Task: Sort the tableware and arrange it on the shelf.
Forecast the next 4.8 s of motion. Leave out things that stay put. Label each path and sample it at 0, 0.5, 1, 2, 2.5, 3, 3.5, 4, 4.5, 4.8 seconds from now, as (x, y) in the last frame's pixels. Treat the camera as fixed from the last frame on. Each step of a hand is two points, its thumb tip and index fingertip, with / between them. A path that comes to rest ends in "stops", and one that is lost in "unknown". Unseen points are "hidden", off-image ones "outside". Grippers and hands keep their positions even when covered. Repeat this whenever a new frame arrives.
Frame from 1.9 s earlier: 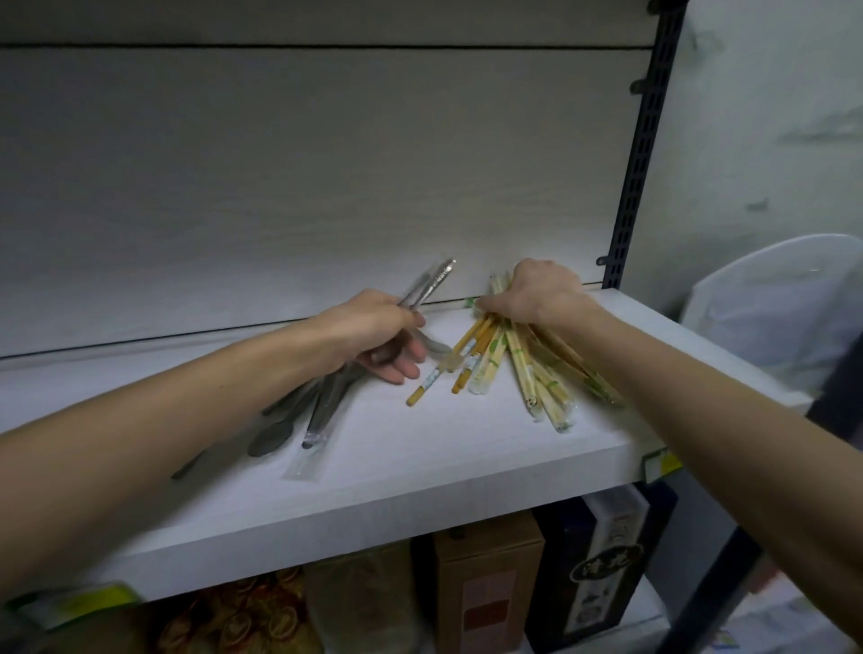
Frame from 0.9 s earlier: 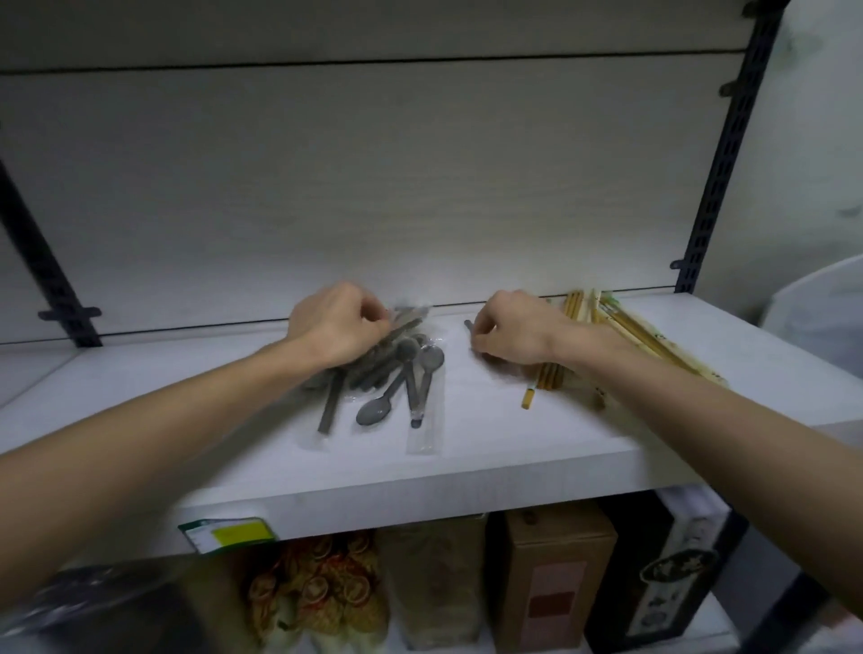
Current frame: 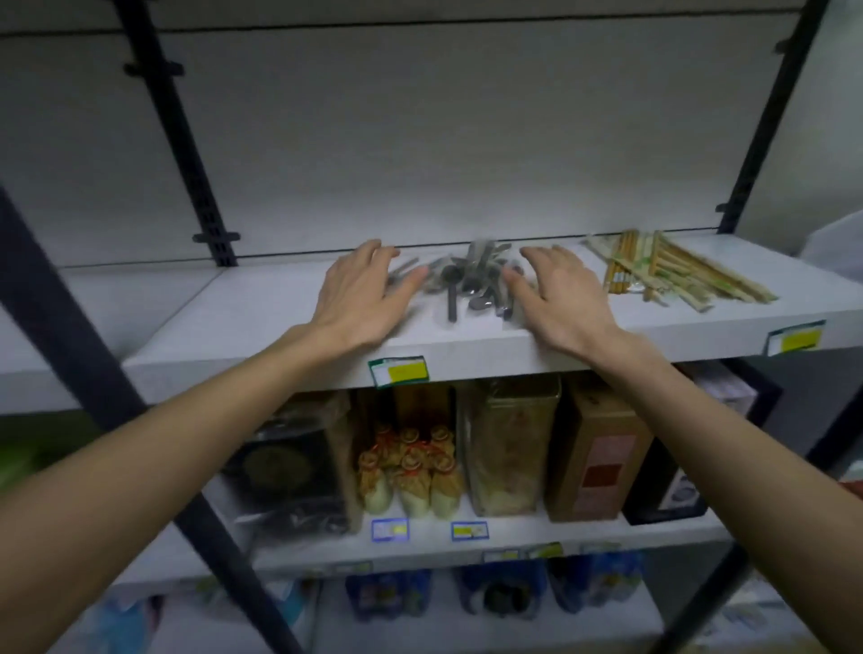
left hand: (425, 267)/(399, 255) (313, 615)/(281, 550) outside outside outside outside outside outside outside outside
right hand: (508, 268)/(523, 253) (422, 566)/(454, 495) outside/(192, 640) outside outside outside outside/(14, 511) outside/(4, 499) outside/(5, 513) outside

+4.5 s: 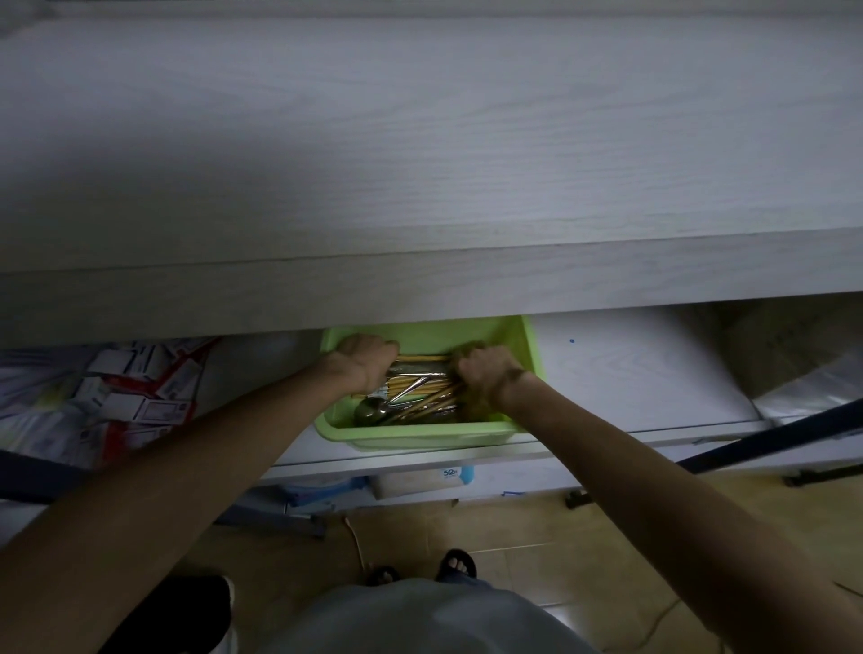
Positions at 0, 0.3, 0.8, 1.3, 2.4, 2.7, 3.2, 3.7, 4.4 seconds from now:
handful of spoons and chopsticks: (401, 375) (403, 378) (393, 374) (395, 365) (401, 323) (410, 318) (514, 383) outside outside
handful of wooden chopsticks with a spoon: (445, 394) (442, 394) (440, 395) (443, 386) (476, 373) (521, 372) (737, 468) outside outside
left hand: (380, 367)/(385, 355) (390, 392)/(390, 371) (386, 392)/(382, 381) (377, 376)/(381, 369) (385, 342)/(370, 336) (390, 346)/(374, 355) (488, 424)/(483, 439) outside outside
right hand: (467, 388)/(463, 365) (449, 397)/(451, 371) (448, 397)/(458, 379) (458, 387)/(469, 386) (512, 366)/(533, 364) (549, 379)/(581, 408) (755, 503)/(751, 533) outside outside

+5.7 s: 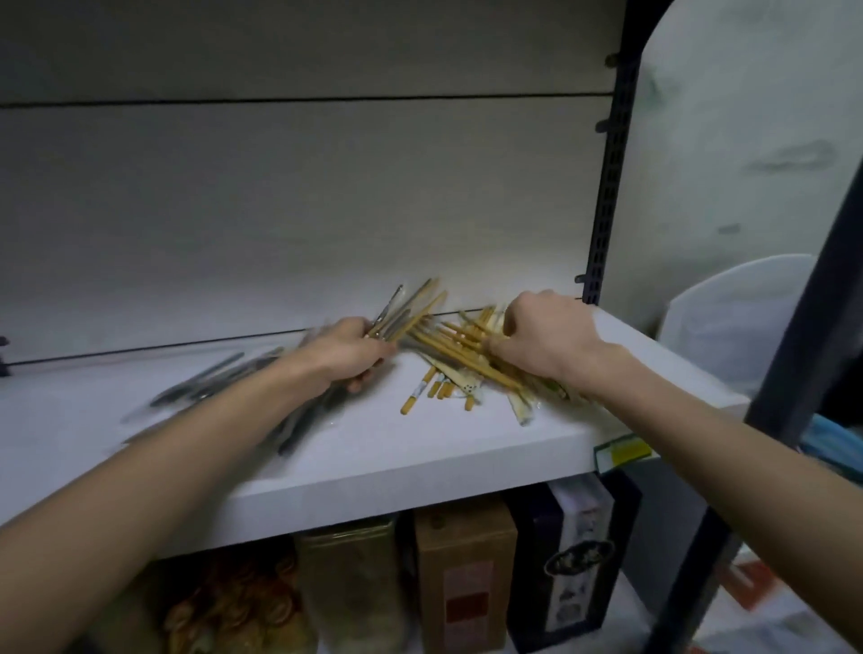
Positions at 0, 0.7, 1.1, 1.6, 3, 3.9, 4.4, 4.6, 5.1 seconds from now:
handful of spoons and chopsticks: (395, 321) (321, 319) (279, 321) (304, 329) (365, 318) (365, 349) (324, 357) stops
handful of wooden chopsticks with a spoon: (475, 351) (440, 361) (357, 346) (415, 349) (436, 358) (436, 358) (436, 358) (436, 358) hidden
left hand: (399, 343)/(383, 352) (329, 345)/(323, 349) (281, 346)/(276, 349) (311, 347)/(309, 352) (379, 332)/(384, 340) (394, 365)/(349, 370) (311, 385)/(295, 345) (254, 357)/(231, 315) outside
right hand: (489, 332)/(519, 332) (434, 335)/(454, 338) (351, 337)/(369, 353) (420, 365)/(441, 354) (479, 314)/(497, 340) (408, 345)/(414, 339) (386, 366)/(385, 360) (333, 351)/(342, 333) (19, 561)/(77, 465)

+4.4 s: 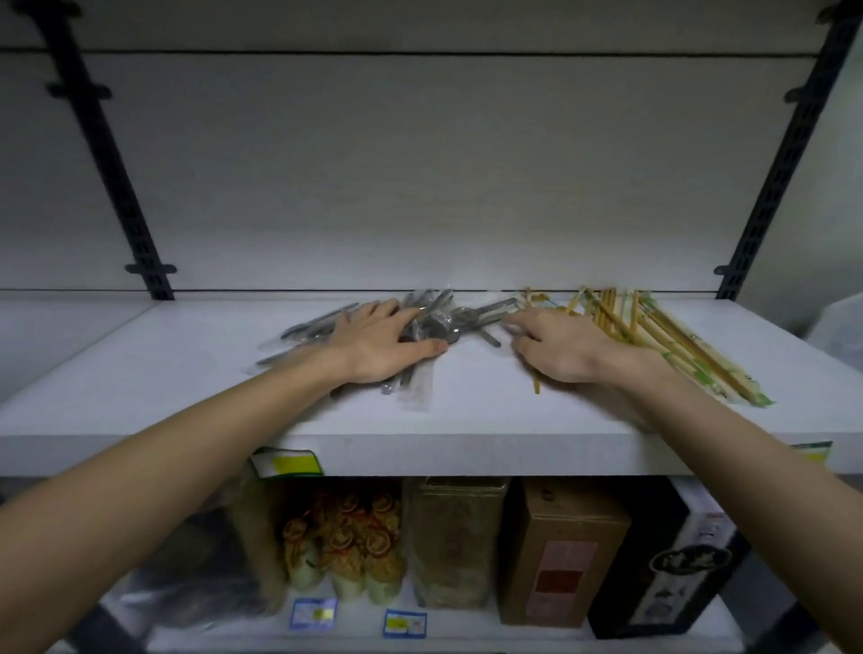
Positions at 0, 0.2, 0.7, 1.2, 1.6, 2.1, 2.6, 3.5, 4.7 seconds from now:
left hand: (446, 343)/(424, 303) (410, 308)/(380, 266) (131, 514)/(94, 451) outside outside outside outside outside outside
right hand: (517, 335)/(510, 330) (474, 313)/(476, 297) (238, 453)/(273, 382) outside outside outside outside outside outside

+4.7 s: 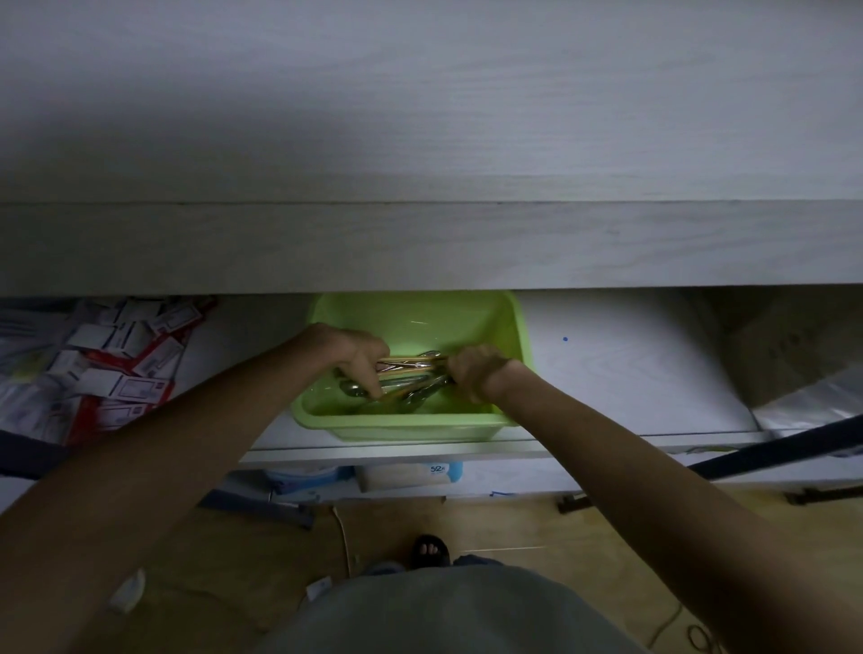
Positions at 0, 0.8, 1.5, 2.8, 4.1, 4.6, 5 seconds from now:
few chopsticks and metal spoons: (388, 371) (397, 370) (413, 324) outside outside outside outside
grey spoons with a chopstick: (431, 378) (437, 375) (437, 366) outside outside outside outside
left hand: (379, 397)/(373, 376) (380, 398)/(378, 380) (392, 338)/(363, 352) outside outside outside outside
right hand: (457, 368)/(454, 361) (459, 363)/(472, 364) (472, 357)/(484, 352) outside outside outside outside

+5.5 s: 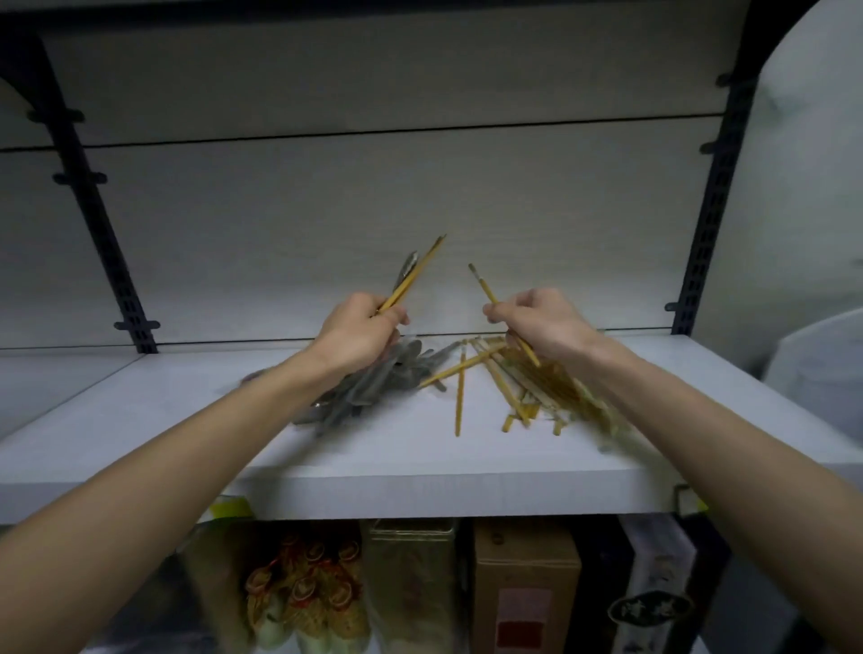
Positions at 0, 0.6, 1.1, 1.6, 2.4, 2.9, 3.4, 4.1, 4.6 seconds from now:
bunch of wrapped wooden chopsticks: (539, 387) (539, 387) (539, 387) (539, 387) (539, 387) (541, 382) (523, 385) (505, 386) (503, 390)
few chopsticks and metal spoons: (405, 286) (540, 338) (469, 334) (413, 358) hidden hidden hidden hidden hidden
grey spoons with a chopstick: (503, 313) (588, 354) hidden hidden hidden hidden hidden hidden hidden
left hand: (398, 303)/(404, 325) (542, 348)/(546, 363) (477, 334)/(471, 346) (410, 353)/(404, 344) (457, 357)/(456, 356) (516, 364)/(488, 356) (486, 371)/(479, 356) (480, 367)/(470, 359) (477, 373)/(466, 374)
right hand: (485, 304)/(494, 329) (577, 352)/(580, 346) (557, 337)/(557, 336) (460, 354)/(456, 340) (480, 355)/(486, 373) (545, 353)/(558, 356) (514, 365)/(523, 361) (505, 358)/(511, 352) (488, 365)/(496, 358)

